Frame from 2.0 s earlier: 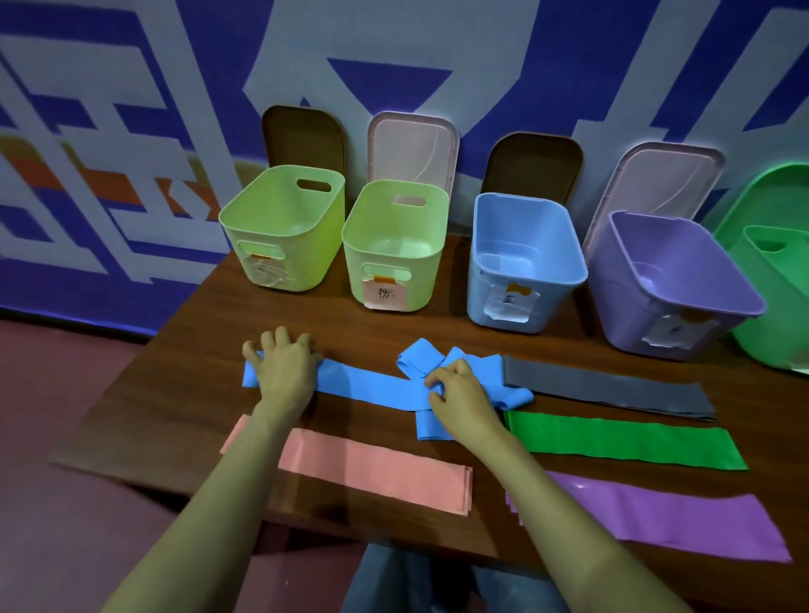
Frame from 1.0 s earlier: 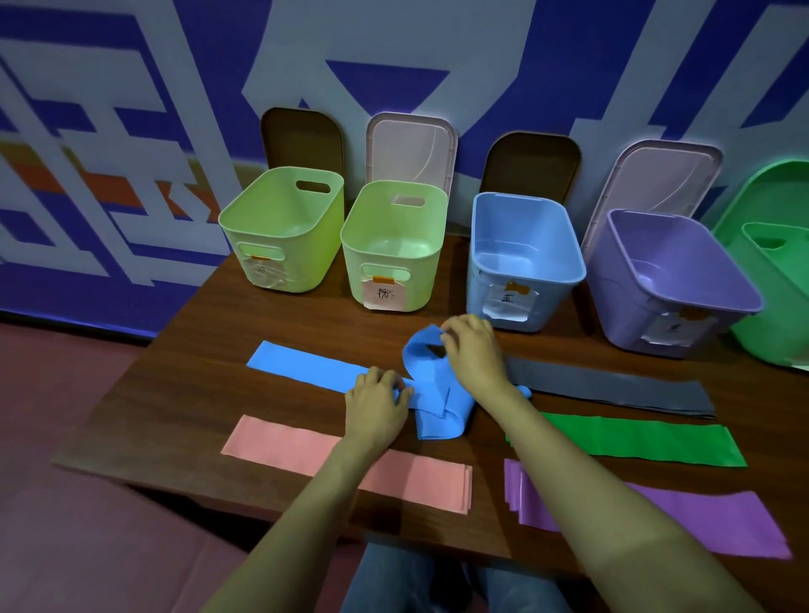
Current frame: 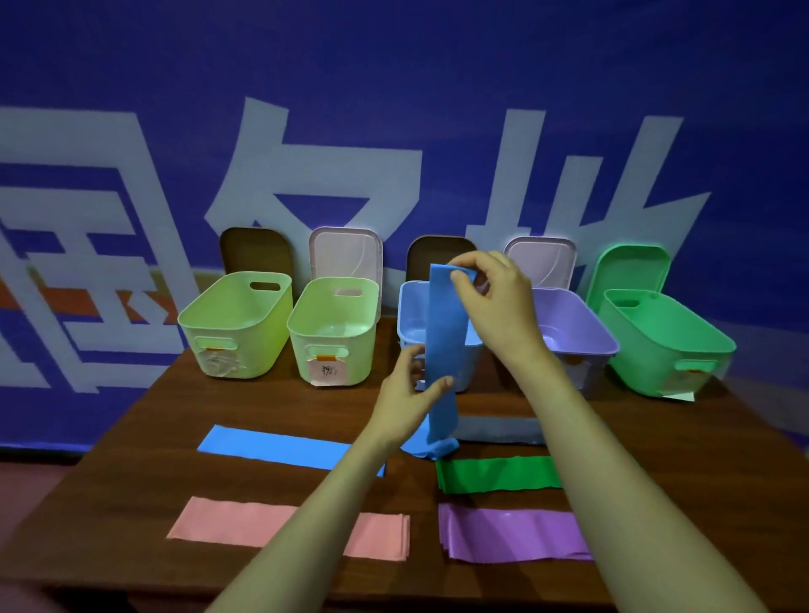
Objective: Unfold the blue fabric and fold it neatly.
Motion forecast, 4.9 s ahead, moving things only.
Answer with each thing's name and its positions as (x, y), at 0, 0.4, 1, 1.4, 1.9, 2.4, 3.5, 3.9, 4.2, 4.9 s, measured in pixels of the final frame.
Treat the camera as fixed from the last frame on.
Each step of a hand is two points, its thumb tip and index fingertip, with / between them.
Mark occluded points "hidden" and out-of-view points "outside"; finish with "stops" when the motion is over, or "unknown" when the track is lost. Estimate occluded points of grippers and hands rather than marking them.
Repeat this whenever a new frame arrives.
blue fabric band: (444, 348) (454, 370) (368, 419) (314, 418) (295, 441) (292, 441) (297, 447) stops
blue fabric band: (430, 445) (430, 445) (430, 445) (430, 445) (430, 445) (430, 445) (414, 434) (414, 412) (418, 372) (416, 406)
left hand: (454, 377)/(436, 349) (435, 399)/(425, 410) (304, 444)/(292, 444) (257, 420)/(227, 422) (213, 428)/(208, 425) (213, 428)/(209, 430) (376, 439)/(369, 428) (395, 414)/(391, 407) (392, 371)/(388, 378) (427, 388)/(421, 358)
right hand: (458, 268)/(450, 262) (503, 278)/(493, 275) (464, 389)/(452, 372) (412, 422)/(400, 409) (386, 446)/(385, 434) (380, 457)/(382, 444) (433, 442)/(431, 419) (425, 392)/(421, 395) (447, 357)/(442, 359) (442, 397)/(437, 357)

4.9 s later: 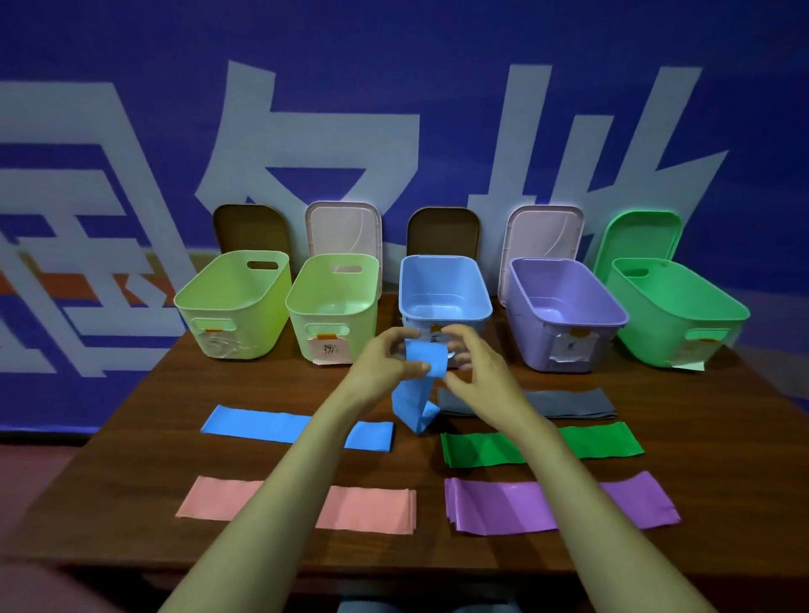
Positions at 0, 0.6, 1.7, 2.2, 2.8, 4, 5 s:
blue fabric band: (418, 383) (430, 385) (389, 376) (324, 420) (307, 434) (306, 437) (347, 432)
left hand: (429, 364)/(423, 334) (426, 334)/(421, 337) (332, 396)/(325, 392) (241, 397)/(228, 390) (220, 411)/(210, 406) (220, 413)/(192, 425) (260, 407)/(256, 405)
right hand: (444, 373)/(439, 333) (445, 338)/(443, 337) (488, 321)/(467, 324) (409, 416)/(402, 410) (385, 431)/(376, 427) (382, 434)/(391, 421) (426, 423)/(421, 402)

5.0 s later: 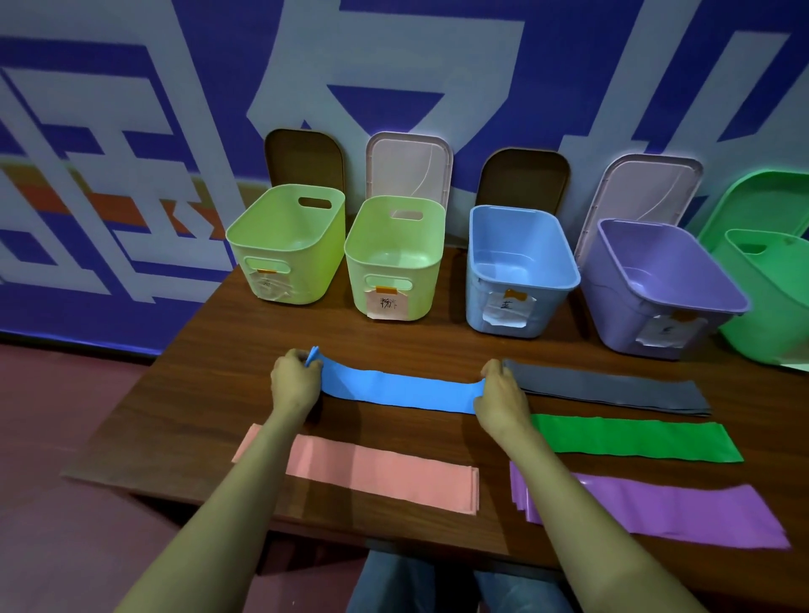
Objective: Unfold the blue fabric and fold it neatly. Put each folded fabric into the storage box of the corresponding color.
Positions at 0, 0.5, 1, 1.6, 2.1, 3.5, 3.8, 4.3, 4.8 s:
blue fabric band: (397, 391) (410, 390) (438, 397) (424, 392) (454, 390) (515, 262) (507, 278) (506, 284) (513, 275)
left hand: (315, 360)/(310, 356) (349, 356)/(343, 351) (408, 375)/(403, 368) (495, 376)/(480, 391) (441, 404)/(422, 349) (506, 269)/(507, 268) (499, 287)/(494, 286) (498, 296)/(488, 297) (531, 270)/(530, 271)
right hand: (491, 397)/(486, 373) (488, 400)/(479, 376) (490, 404)/(479, 388) (502, 392)/(486, 380) (491, 388)/(473, 373) (530, 235)/(514, 228) (512, 249)/(501, 246) (512, 250)/(495, 245) (566, 253)/(561, 247)

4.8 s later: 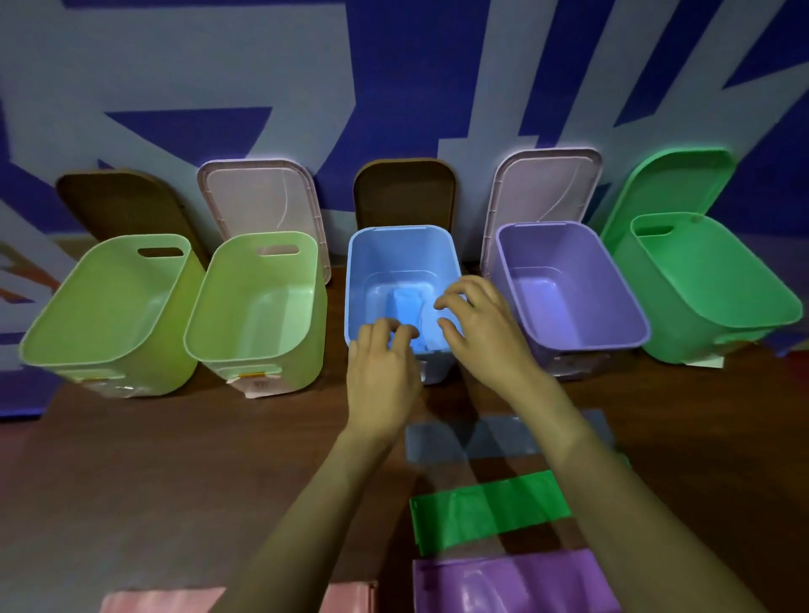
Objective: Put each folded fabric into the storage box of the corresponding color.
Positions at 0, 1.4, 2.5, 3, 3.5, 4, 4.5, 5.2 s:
stack of green fabric bands: (521, 502) (519, 512) (577, 489) (576, 487) (579, 504) (546, 513) (542, 538) (684, 391)
left hand: (405, 354)/(410, 343) (435, 516)/(409, 483) (530, 495)/(497, 480) (549, 499)/(525, 496) (536, 518)/(528, 496) (547, 500)/(536, 454) (532, 533)/(533, 492) (691, 428)/(672, 399)
right hand: (446, 320)/(442, 308) (531, 514)/(523, 489) (636, 483)/(626, 463) (636, 486)/(627, 457) (637, 512)/(641, 484) (567, 513)/(557, 472) (564, 522)/(553, 515) (704, 340)/(700, 319)

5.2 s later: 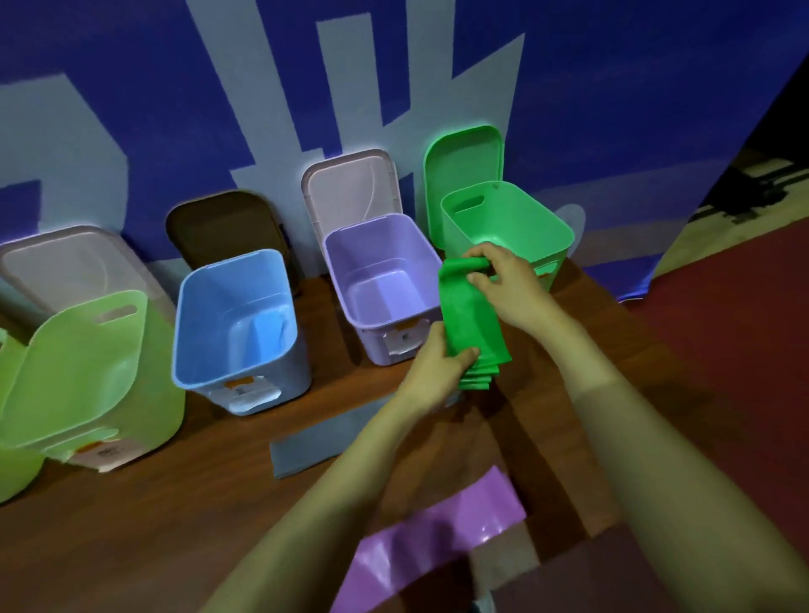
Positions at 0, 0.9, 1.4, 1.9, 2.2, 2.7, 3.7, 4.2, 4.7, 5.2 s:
stack of green fabric bands: (471, 322) (499, 230) (483, 253) (488, 232) (489, 242) (489, 242) hidden hidden hidden hidden
stack of purple fabric bands: (423, 541) (423, 541) (423, 541) (423, 541) (423, 541) (423, 541) (401, 541) (411, 540) (428, 544) (417, 537)
left hand: (480, 351)/(465, 332) (510, 247)/(509, 247) (508, 268)/(512, 265) (502, 238)/(499, 245) (466, 252)/(463, 243) (362, 380)/(370, 365) (319, 588)/(298, 575) (321, 573)/(291, 557) (324, 572)/(332, 547) (303, 577)/(302, 566)
right hand: (472, 276)/(465, 260) (496, 217)/(491, 210) (488, 236)/(477, 232) (504, 222)/(489, 214) (496, 217)/(491, 203) (418, 373)/(411, 356) (410, 554)/(401, 526) (375, 578)/(359, 577) (334, 587)/(347, 564) (338, 562)/(338, 526)

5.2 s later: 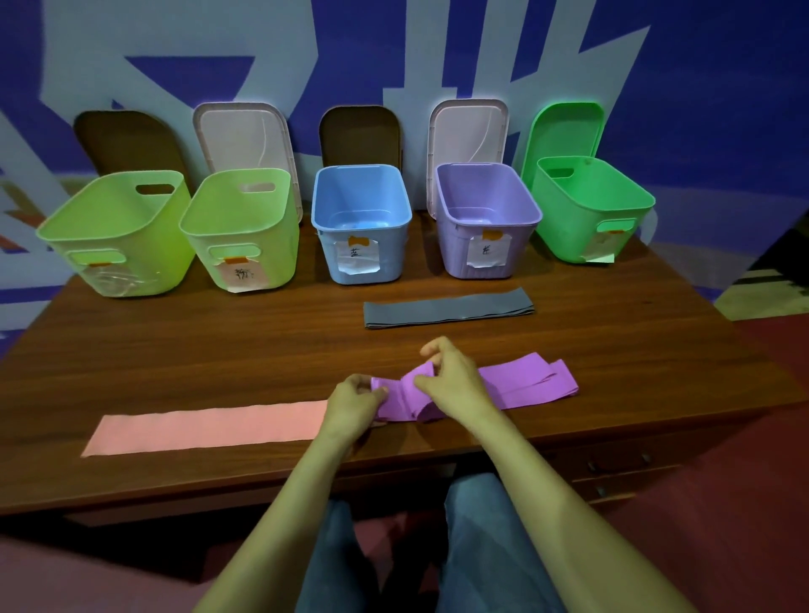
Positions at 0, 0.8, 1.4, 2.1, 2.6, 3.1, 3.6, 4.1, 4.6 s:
stack of purple fabric bands: (480, 386) (463, 391) (459, 388) (465, 392) (467, 393) (457, 392) (462, 390) (490, 384) (500, 383)
left hand: (384, 387)/(381, 385) (386, 382)/(368, 367) (386, 382)/(369, 369) (396, 384)/(368, 373) (401, 378)/(385, 372) (397, 398)/(366, 380) (391, 390)/(367, 389) (482, 333)/(458, 320) (577, 352)/(534, 342)
right hand: (420, 375)/(423, 353) (517, 369)/(518, 353) (540, 362)/(539, 339) (560, 393)/(575, 377) (578, 390)/(574, 375) (562, 373)/(553, 358) (552, 371)/(574, 367) (568, 359)/(569, 351) (570, 367)/(570, 356)

